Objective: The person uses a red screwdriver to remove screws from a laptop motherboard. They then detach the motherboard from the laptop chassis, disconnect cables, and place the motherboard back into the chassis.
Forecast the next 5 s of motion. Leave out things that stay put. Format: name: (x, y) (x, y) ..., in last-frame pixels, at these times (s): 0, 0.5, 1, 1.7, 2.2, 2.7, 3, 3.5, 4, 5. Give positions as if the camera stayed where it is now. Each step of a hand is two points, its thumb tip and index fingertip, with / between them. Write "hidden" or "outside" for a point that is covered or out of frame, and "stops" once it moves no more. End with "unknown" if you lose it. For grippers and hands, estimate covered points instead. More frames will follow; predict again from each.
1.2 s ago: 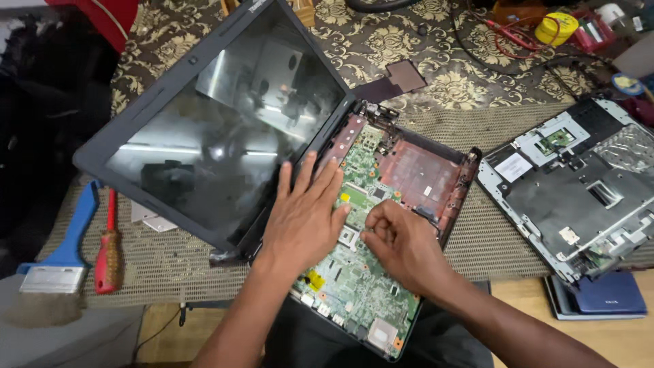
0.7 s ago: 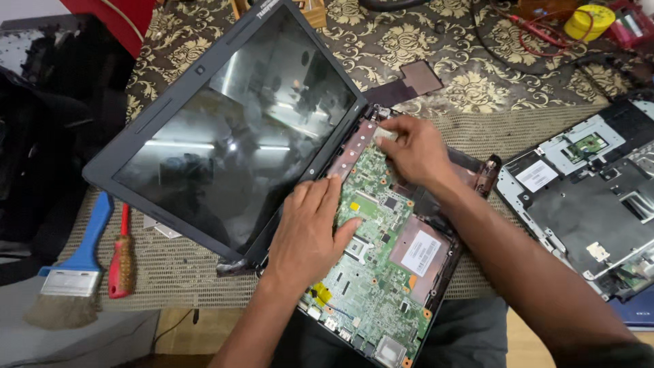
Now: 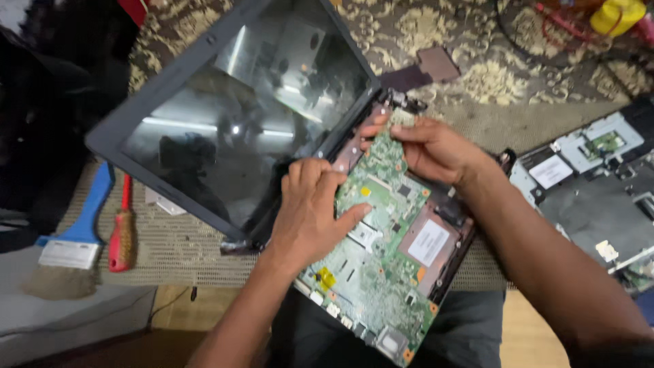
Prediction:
black cable with white tag and blue wire: hidden hidden hidden hidden (368, 140) (368, 140) (354, 149) (331, 169) (336, 173) (336, 173)
left hand: (367, 218)/(342, 192) (365, 217)/(338, 197) (369, 219)/(337, 198) (370, 220)/(338, 198) (367, 220)/(337, 199) (363, 212)/(342, 190) (303, 200)/(306, 184) (281, 226)/(274, 199) (303, 229)/(303, 217) (338, 250)/(313, 225)
right hand: (392, 137)/(375, 130) (416, 169)/(427, 156) (415, 184)/(412, 163) (401, 163)/(416, 168) (394, 133)/(376, 132) (391, 145)/(362, 126) (389, 147)/(355, 117) (392, 146)/(362, 129) (391, 147)/(369, 136) (374, 149)/(359, 113)

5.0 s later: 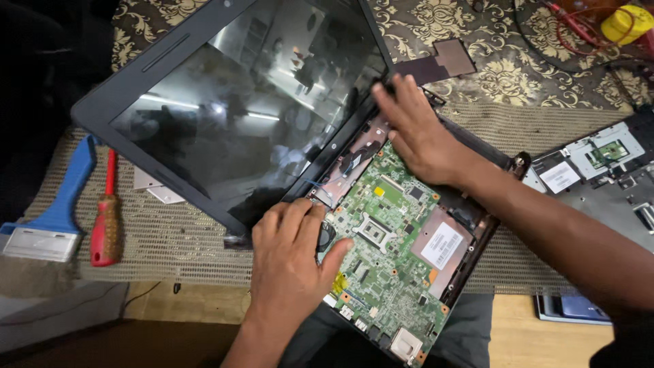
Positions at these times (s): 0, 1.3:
right hand: (389, 137)/(377, 97) (371, 193)/(392, 121)

